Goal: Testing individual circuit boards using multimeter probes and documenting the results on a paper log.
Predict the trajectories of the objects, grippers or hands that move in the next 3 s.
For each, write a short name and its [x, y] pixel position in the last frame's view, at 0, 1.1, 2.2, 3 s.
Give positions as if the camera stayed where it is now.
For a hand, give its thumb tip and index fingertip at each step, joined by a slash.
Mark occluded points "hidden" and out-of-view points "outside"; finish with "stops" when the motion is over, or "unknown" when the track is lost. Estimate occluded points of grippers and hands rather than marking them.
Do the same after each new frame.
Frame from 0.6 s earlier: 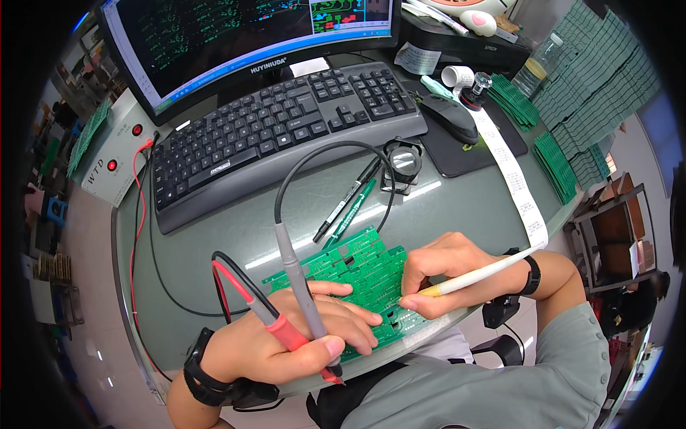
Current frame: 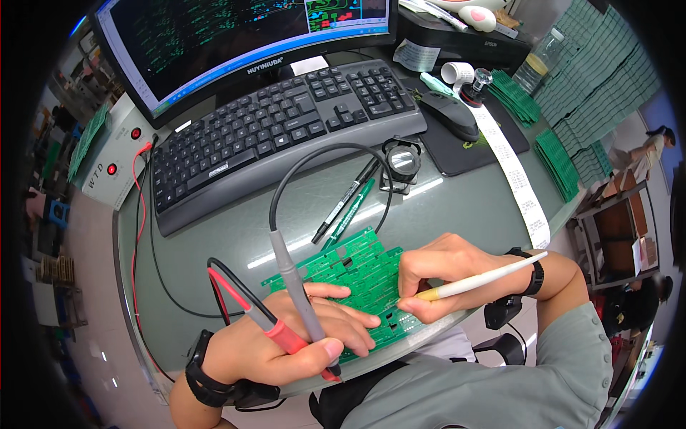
gray multimeter probe: [300, 299] [303, 299] [298, 304] [322, 297]
white pen-shaped tool with yellow tip: [477, 280] hidden [481, 283] [458, 308]
left hand: [338, 346]/[361, 356] [341, 346]/[362, 353] [334, 349]/[361, 357] [350, 327]/[346, 354]

